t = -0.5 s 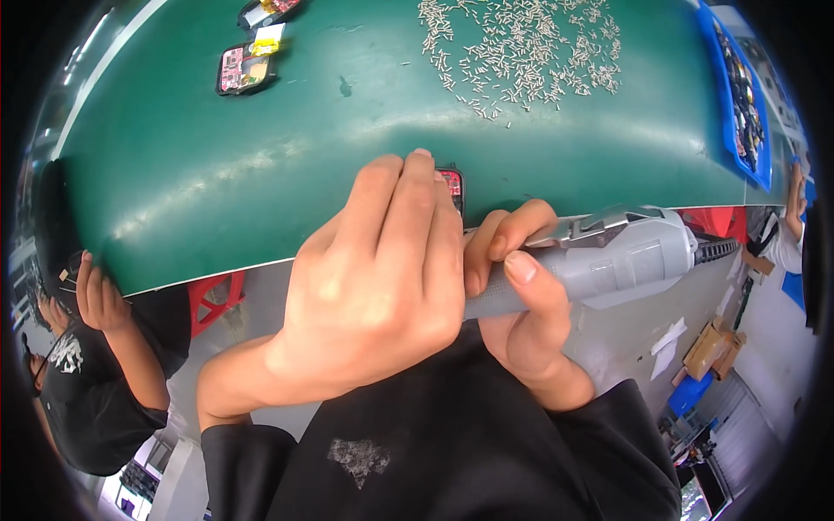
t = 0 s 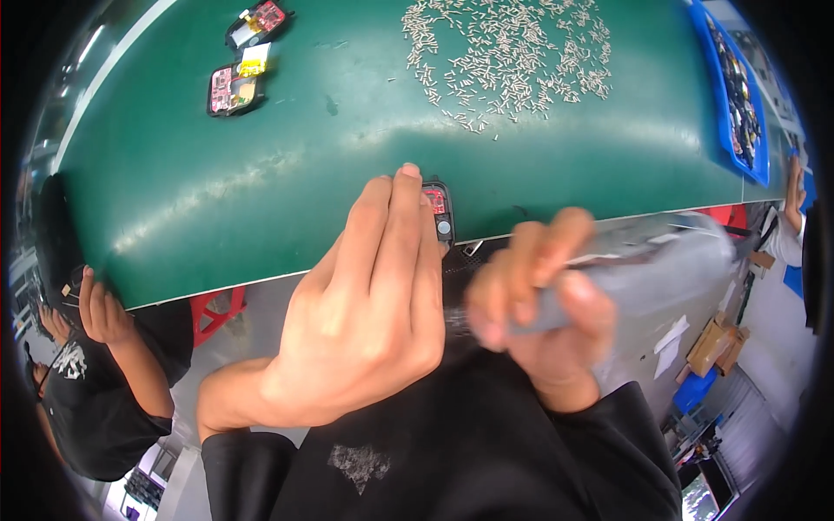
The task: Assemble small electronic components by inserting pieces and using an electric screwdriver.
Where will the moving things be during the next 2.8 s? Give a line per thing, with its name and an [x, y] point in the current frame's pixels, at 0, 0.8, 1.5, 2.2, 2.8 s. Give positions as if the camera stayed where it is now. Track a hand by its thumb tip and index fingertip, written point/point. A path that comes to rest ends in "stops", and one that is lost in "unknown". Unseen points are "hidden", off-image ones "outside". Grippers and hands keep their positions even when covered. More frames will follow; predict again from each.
grey electric screwdriver: [602, 276] [626, 174] [623, 151] [688, 201] [693, 217]
small black casing with red circuit board: [435, 214] [386, 199] [379, 238] [64, 170] [64, 170]
left hand: [397, 253]/[414, 200] [399, 239]/[411, 208] [400, 251]/[409, 201] [303, 130]/[304, 76] [369, 97]/[382, 79]
right hand: [590, 284]/[560, 271] [760, 150]/[710, 125] [652, 101]/[588, 133] [713, 178]/[703, 177] [713, 196]/[704, 197]

